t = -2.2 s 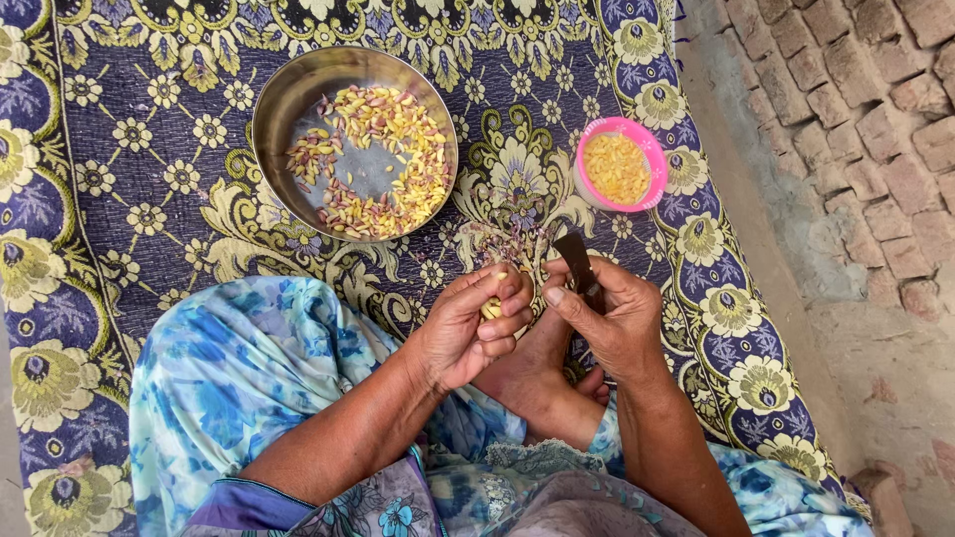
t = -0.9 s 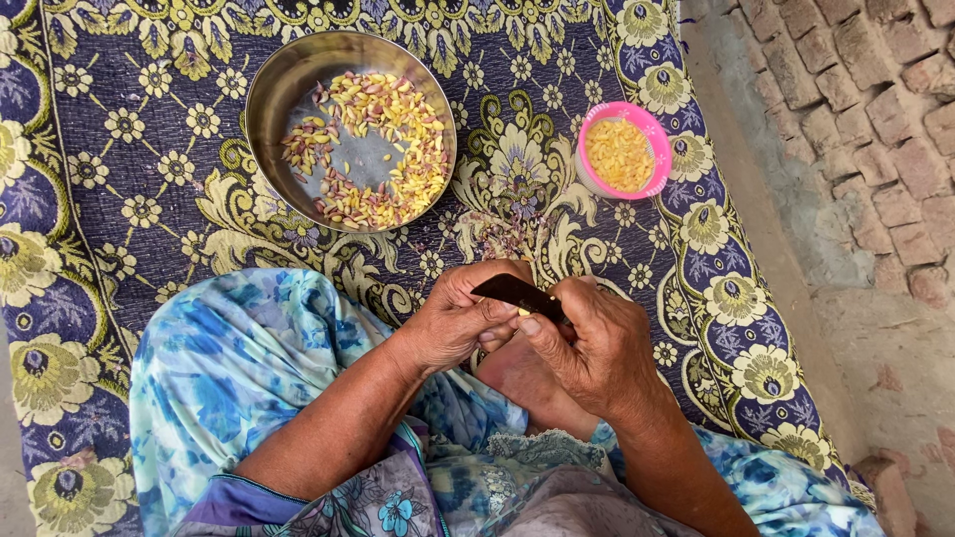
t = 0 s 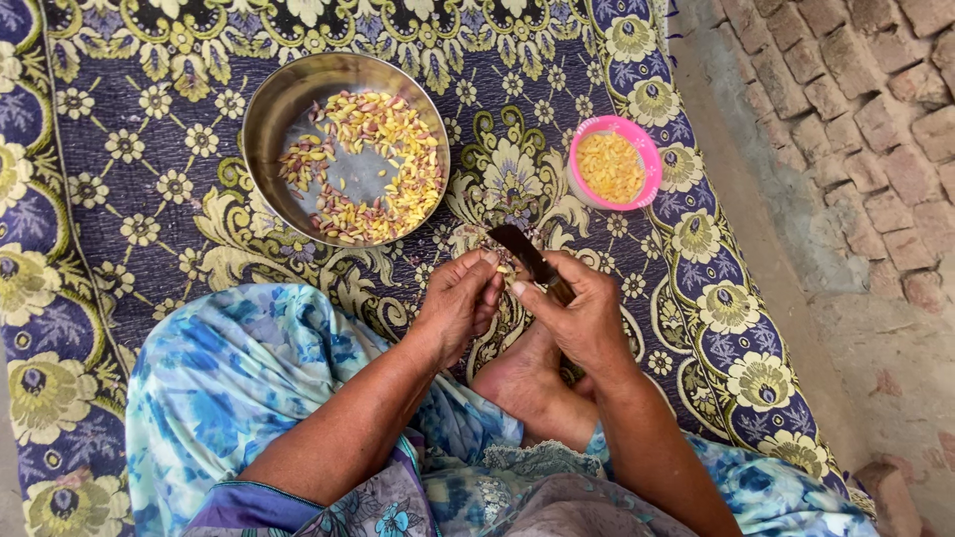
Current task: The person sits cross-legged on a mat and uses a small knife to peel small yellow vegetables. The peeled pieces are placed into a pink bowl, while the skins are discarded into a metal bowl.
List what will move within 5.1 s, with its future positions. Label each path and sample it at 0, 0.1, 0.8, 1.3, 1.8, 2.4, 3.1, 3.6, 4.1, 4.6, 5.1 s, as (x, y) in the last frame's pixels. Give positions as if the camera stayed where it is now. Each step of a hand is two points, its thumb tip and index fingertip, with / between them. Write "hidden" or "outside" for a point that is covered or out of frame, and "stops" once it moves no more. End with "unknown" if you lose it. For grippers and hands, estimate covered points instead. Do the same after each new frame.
small dark-bladed knife: (531, 261) (525, 262) (569, 261) (541, 257) (660, 161) (541, 251) (555, 252) (527, 272) (560, 258) (533, 266) (546, 260)
small yellow garlic clove: (503, 270) (505, 272) (476, 253) (507, 279) hidden hidden hidden hidden hidden hidden hidden
small yellow garlic clove: hidden hidden hidden hidden hidden (506, 276) (513, 267) (523, 288) (510, 272) (487, 254) (486, 259)
left hand: (492, 255)/(494, 282) (493, 263)/(506, 281) (465, 245)/(471, 266) (502, 269)/(506, 291) (448, 240)/(511, 237) (470, 245)/(519, 242) (498, 269)/(512, 273) (508, 279)/(516, 285) (498, 270)/(513, 265) (477, 260)/(486, 254) (478, 260)/(485, 253)
right hand: (516, 291)/(524, 261) (508, 288)/(517, 272) (594, 268)/(551, 308) (514, 288)/(515, 275) (620, 181)/(620, 194) (507, 284)/(507, 263) (532, 290)/(541, 266) (516, 292)/(534, 284) (546, 278)/(554, 267) (533, 278)/(544, 280) (539, 284)/(543, 269)

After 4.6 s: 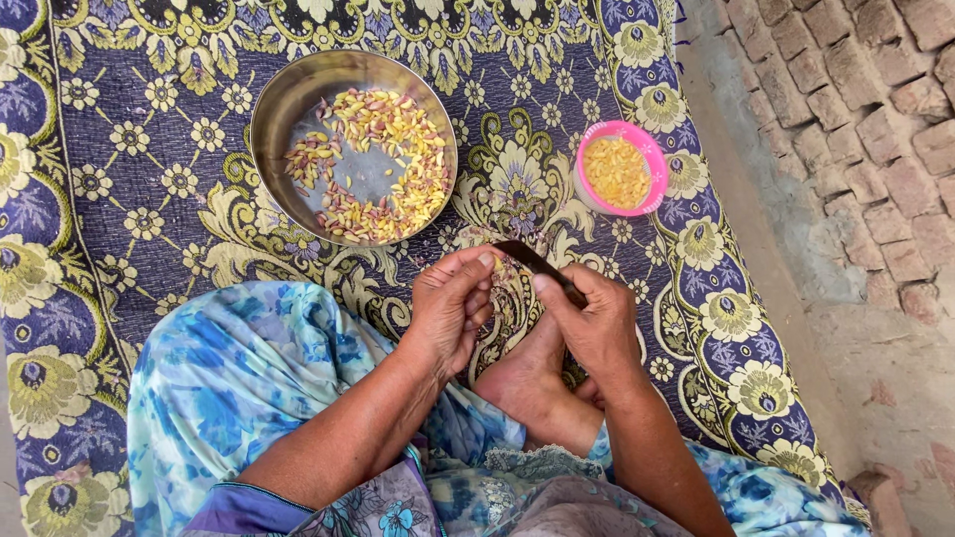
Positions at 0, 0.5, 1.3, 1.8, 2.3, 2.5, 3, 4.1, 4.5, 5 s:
small dark-bladed knife: (542, 268) (554, 262) (634, 219) (508, 268) (536, 257) (562, 251) (543, 277) (558, 284) (551, 293) (543, 304)
small yellow garlic clove: hidden hidden hidden hidden hidden (527, 273) (539, 290) (518, 277) (521, 280) (535, 292)
left hand: (487, 260)/(496, 255) (487, 261)/(495, 254) (452, 243)/(515, 241) (428, 241)/(516, 244) (516, 279)/(520, 270) (514, 269)/(519, 270) (530, 284)/(534, 287) (512, 273)/(520, 268) (513, 278)/(519, 272) (526, 288)/(536, 286)
right hand: (542, 281)/(553, 283) (547, 287)/(551, 272) (622, 186)/(613, 199) (511, 288)/(508, 258) (530, 282)/(538, 266) (544, 270)/(542, 257) (529, 296)/(550, 292) (547, 287)/(555, 269) (531, 292)/(526, 284) (556, 291)/(525, 298)

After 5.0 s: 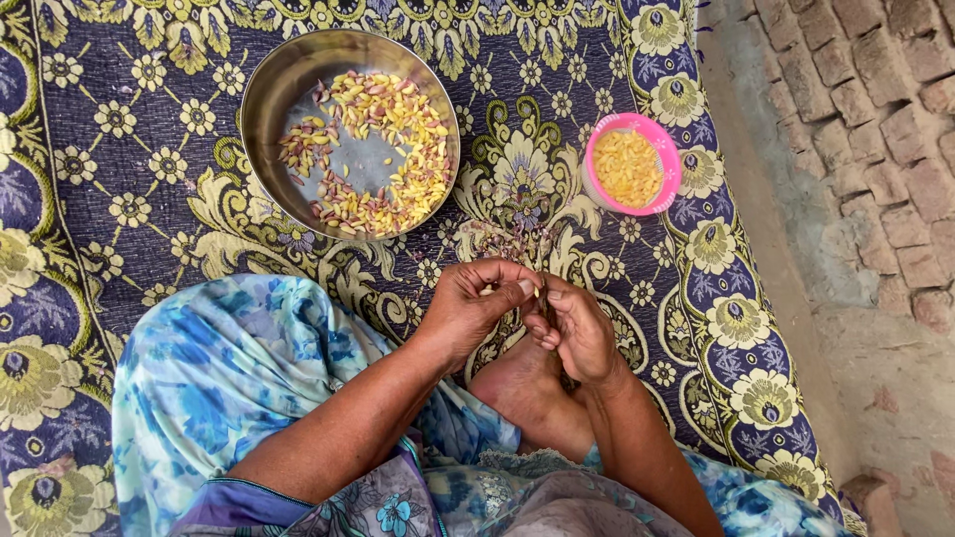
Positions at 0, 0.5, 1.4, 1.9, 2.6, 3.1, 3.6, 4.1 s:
small dark-bladed knife: (543, 303) (583, 268) (688, 153) (530, 270) (557, 263) (534, 274) (566, 262) (552, 245)
small yellow garlic clove: hidden hidden hidden hidden (532, 281) (525, 272) (519, 263) (518, 275)
left hand: (526, 286)/(536, 285) (519, 280)/(520, 285) (428, 227)/(522, 223) (420, 228)/(513, 221) (516, 278)/(524, 280) (522, 284)/(526, 286) (501, 267)/(511, 262) (509, 275)/(515, 267)
right hand: (557, 290)/(525, 296) (602, 271)/(565, 305) (636, 173)/(648, 158) (514, 294)/(507, 266) (533, 306)/(544, 284) (534, 294)/(541, 296) (549, 288)/(557, 271) (527, 280)/(527, 273)

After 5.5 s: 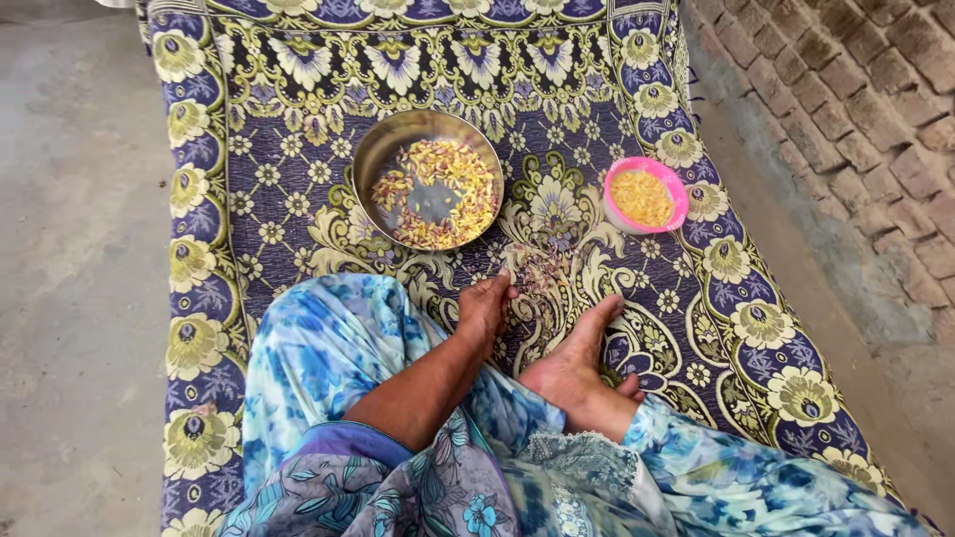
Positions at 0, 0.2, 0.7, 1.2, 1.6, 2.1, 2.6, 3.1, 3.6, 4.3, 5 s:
small dark-bladed knife: hidden hidden hidden hidden hidden hidden (534, 276) (560, 261) (525, 274) (526, 278) (542, 259)
left hand: (505, 271)/(511, 296) (509, 274)/(516, 298) (510, 273)/(517, 297) (515, 276)/(522, 299) (520, 280)/(529, 302) (464, 268)/(497, 270) (463, 248)/(517, 254) (520, 278)/(521, 273) (509, 279)/(520, 279) (514, 285)/(524, 283) (497, 272)/(502, 282)
right hand: (527, 345)/(531, 333) (531, 347)/(534, 334) (534, 352)/(536, 331) (535, 354)/(537, 328) (534, 351)/(533, 322) (537, 337)/(538, 305) (525, 295)/(529, 276) (532, 279)/(534, 272) (517, 286)/(529, 278) (523, 286)/(531, 290) (523, 279)/(529, 274)

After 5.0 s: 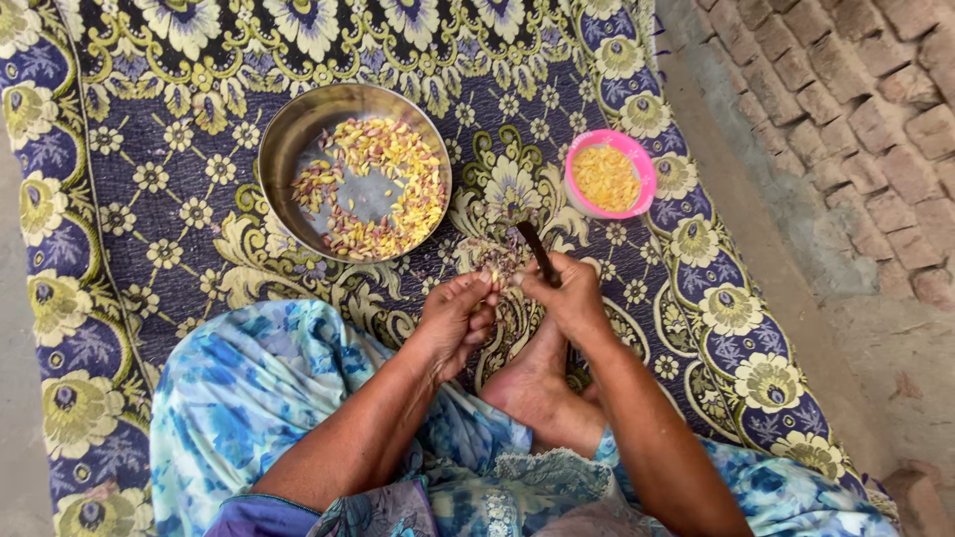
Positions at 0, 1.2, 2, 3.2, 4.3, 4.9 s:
small dark-bladed knife: (539, 255) (501, 267) (559, 277) (528, 296) (540, 295) (563, 275)
small yellow garlic clove: hidden hidden (519, 274) (531, 310) hidden (517, 284)
left hand: (486, 278)/(494, 290) (435, 242)/(509, 251) (506, 279)/(516, 264) (521, 311)/(531, 298) (522, 306)/(530, 290) (507, 282)/(509, 278)
right hand: (517, 280)/(523, 273) (506, 286)/(501, 263) (528, 279)/(530, 263) (526, 321)/(544, 301) (536, 312)/(543, 313) (550, 296)/(549, 281)

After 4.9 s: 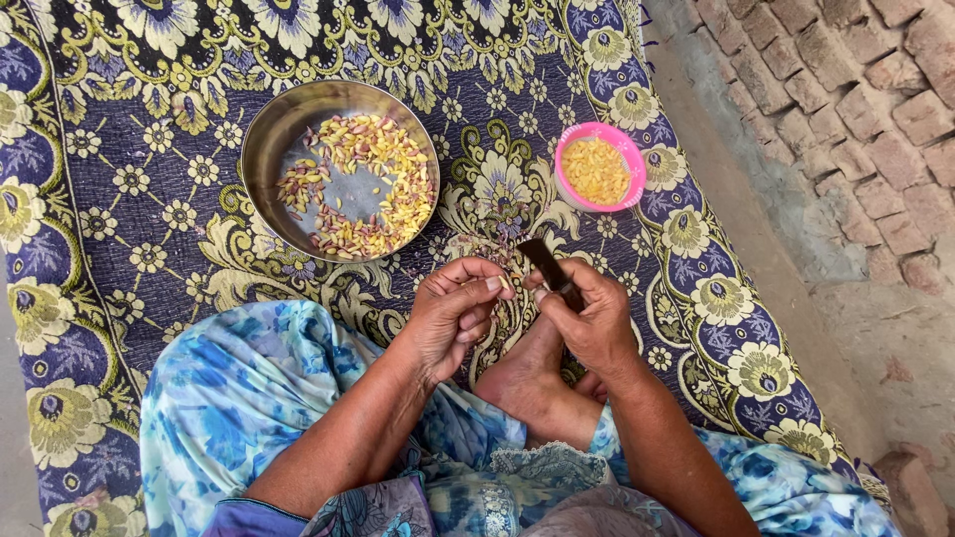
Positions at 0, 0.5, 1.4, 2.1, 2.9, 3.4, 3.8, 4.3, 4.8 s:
small dark-bladed knife: (551, 273) (538, 282) (574, 259) (546, 262) (511, 265) (526, 267) (518, 288) (539, 271) (552, 271)
small yellow garlic clove: hidden hidden hidden hidden (494, 273) (510, 281) (514, 299) (508, 287) (501, 274)
left hand: (494, 281)/(497, 277) (505, 296)/(506, 286) (487, 287)/(490, 292) (472, 258)/(505, 271) (442, 243)/(501, 241) (498, 281)/(510, 281) (502, 292)/(516, 288) (497, 286)/(510, 282) (493, 278)/(501, 267)
right hand: (538, 295)/(537, 280) (527, 293)/(531, 281) (539, 275)/(546, 256) (560, 244)/(561, 239) (504, 283)/(505, 262) (511, 306)/(527, 286) (509, 307)/(531, 302) (552, 290)/(550, 287) (533, 283)/(545, 256)

